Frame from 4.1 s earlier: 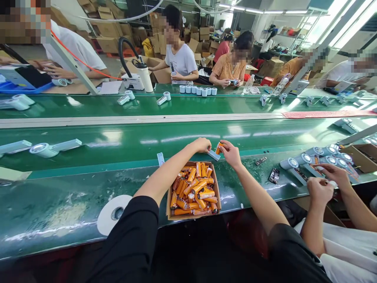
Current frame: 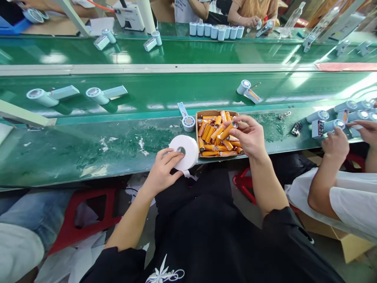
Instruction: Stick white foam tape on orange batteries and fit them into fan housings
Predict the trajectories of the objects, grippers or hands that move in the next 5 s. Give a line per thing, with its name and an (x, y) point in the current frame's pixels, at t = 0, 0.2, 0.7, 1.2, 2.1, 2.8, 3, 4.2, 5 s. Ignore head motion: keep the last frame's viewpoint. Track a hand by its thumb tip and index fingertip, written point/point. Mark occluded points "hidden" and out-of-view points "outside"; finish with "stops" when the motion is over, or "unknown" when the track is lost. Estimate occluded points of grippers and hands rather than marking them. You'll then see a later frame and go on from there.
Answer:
white foam tape roll: (183, 153) (186, 156) (187, 162) (190, 159) (145, 146) stops
light blue fan housing: (187, 119) (187, 119) (187, 119) (187, 119) (186, 116) (193, 98) (194, 98) hidden (206, 91)
orange battery: (227, 131) (219, 149) (213, 166) (212, 158) (268, 145) (228, 87) (206, 78) (207, 93) (211, 91)
left hand: (180, 167)/(185, 156) (182, 172)/(188, 160) (178, 173)/(190, 168) (179, 170)/(193, 165) (194, 114)/(185, 119) (188, 105)/(190, 103) (189, 103)/(191, 103) unknown
right hand: (229, 131)/(235, 122) (221, 149)/(235, 143) (210, 163)/(206, 155) (209, 164)/(207, 152) (269, 147)/(280, 147) (233, 103)/(239, 93) (209, 91)/(213, 84) (208, 99)/(208, 96) (213, 97)/(209, 92)

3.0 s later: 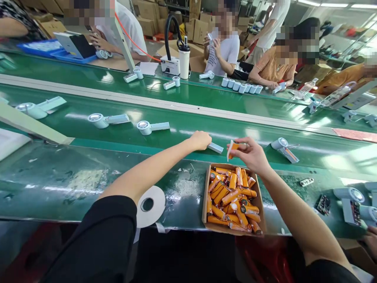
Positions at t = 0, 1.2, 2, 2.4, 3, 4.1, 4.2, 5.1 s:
white foam tape roll: (148, 205) (148, 205) (148, 205) (151, 209) (158, 232) (194, 240) stops
light blue fan housing: (212, 146) hidden (225, 143) (259, 151) stops
orange battery: (234, 148) (228, 146) (230, 145) (268, 151) stops
orange battery: hidden hidden hidden hidden hidden (242, 232) (240, 241) (224, 242)
right hand: (232, 152)/(236, 143) (225, 148)/(226, 145) (231, 149)/(227, 142) (281, 238)/(279, 233) (175, 282)/(173, 274) (246, 241)/(249, 225) (243, 254)/(248, 240) (222, 261)/(227, 228)

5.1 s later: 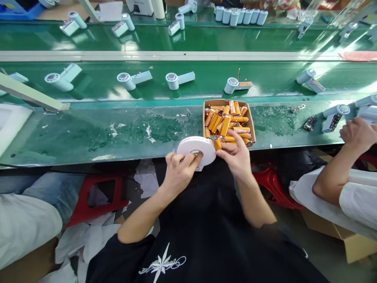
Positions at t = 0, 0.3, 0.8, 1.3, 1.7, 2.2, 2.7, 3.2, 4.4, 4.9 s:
white foam tape roll: (196, 151) (200, 150) (208, 159) (161, 133) (159, 129) stops
light blue fan housing: (236, 86) (236, 86) (236, 86) (236, 86) (236, 86) (236, 86) (236, 86) (236, 86) (236, 86) (265, 81)
orange battery: (245, 85) (245, 85) (245, 85) (245, 85) (245, 85) (245, 85) (245, 85) (245, 85) (245, 85) (273, 80)
light blue fan housing: (178, 79) (178, 79) (178, 79) (178, 79) (178, 79) (178, 79) (204, 61) (204, 65) (211, 76) (213, 78)
orange battery: (217, 145) (218, 158) (234, 144) (248, 160) (226, 165) (266, 135) (258, 85) (216, 73) (218, 84) (218, 83)
left hand: (193, 162)/(202, 152) (192, 160)/(204, 158) (213, 172)/(211, 162) (180, 150)/(175, 135) (222, 169)/(226, 158) (209, 93)/(207, 90) (193, 87)/(198, 87) (200, 87)/(202, 88) (213, 77)/(212, 79) (216, 75)/(214, 79)
right hand: (215, 152)/(220, 139) (217, 157)/(212, 145) (243, 140)/(243, 134) (266, 142)/(264, 140) (247, 155)/(243, 144) (266, 137)/(278, 132) (257, 86)/(266, 76) (214, 75)/(214, 72) (286, 66)/(285, 67) unknown

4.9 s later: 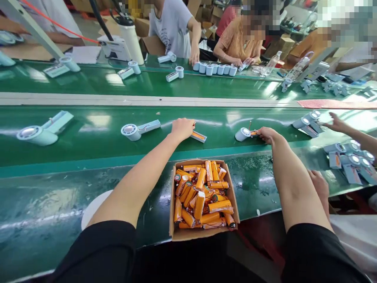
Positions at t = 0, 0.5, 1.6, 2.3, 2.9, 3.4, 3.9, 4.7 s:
white foam tape roll: (97, 211) (117, 213) (161, 239) (168, 240) (170, 230) (183, 275) (107, 211) (107, 211)
light blue fan housing: (255, 141) (278, 142) stops
orange battery: (266, 140) (290, 142) stops
light blue fan housing: (192, 134) (223, 138) stops
orange battery: (199, 136) (231, 144) stops
light blue fan housing: (138, 130) (138, 130) (138, 130) (138, 130) (138, 130) (138, 130) (138, 130) (190, 139)
orange battery: hidden hidden (216, 221) (198, 253) (208, 238) (268, 225) (267, 237) (204, 134)
left hand: (196, 126)/(195, 128) (126, 219)/(129, 204) (158, 268)/(162, 260) (158, 271)/(170, 261) (175, 262)/(175, 248) outside (162, 166)/(163, 156) (192, 135)/(192, 135)

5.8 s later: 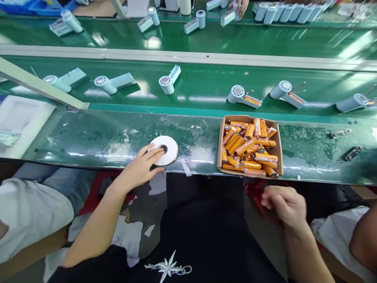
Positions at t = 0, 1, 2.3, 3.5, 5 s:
white foam tape roll: (163, 150) (166, 154) (186, 153) (201, 176) (171, 146)
orange battery: hidden hidden (230, 182) (237, 186) (298, 181)
left hand: (165, 169)/(167, 153) (175, 174)/(168, 160) (193, 175)/(198, 160) (197, 201)/(204, 188) (193, 123)/(191, 118)
right hand: (269, 194)/(262, 201) (232, 172)/(227, 163) (232, 200)/(228, 183) (244, 202)/(245, 180) (298, 188)/(321, 182)

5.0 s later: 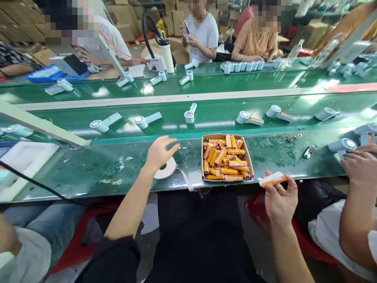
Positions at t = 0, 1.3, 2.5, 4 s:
white foam tape roll: (164, 167) (164, 167) (164, 167) (176, 180)
light blue fan housing: (190, 114) (204, 124) (228, 117) (228, 117)
orange battery: (273, 180) (209, 126) (236, 120) (236, 120)
light blue fan housing: (146, 120) (146, 120) (160, 129) (180, 148)
light blue fan housing: (104, 123) (104, 123) (155, 125) (182, 138)
left hand: (178, 143)/(176, 140) (205, 117)/(207, 119) (164, 138)/(162, 134) (176, 197)/(177, 187)
right hand: (264, 181)/(280, 174) (204, 127)/(204, 125) (257, 170)/(255, 166) (219, 154)/(225, 148)

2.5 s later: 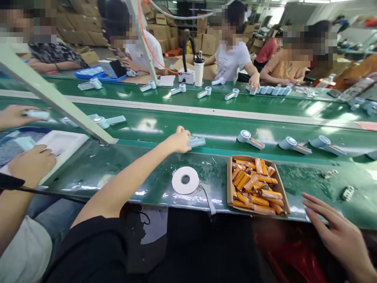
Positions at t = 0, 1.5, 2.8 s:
white foam tape roll: (186, 180) (201, 200) (225, 221)
light blue fan housing: (193, 142) (212, 167) (212, 167)
light blue fan housing: (190, 138) (215, 156) (215, 156)
left hand: (189, 149)/(188, 145) (201, 220)/(206, 210) (213, 231)/(230, 233)
right hand: (299, 210)/(294, 203) (251, 180)/(256, 174) (254, 240)/(244, 215)

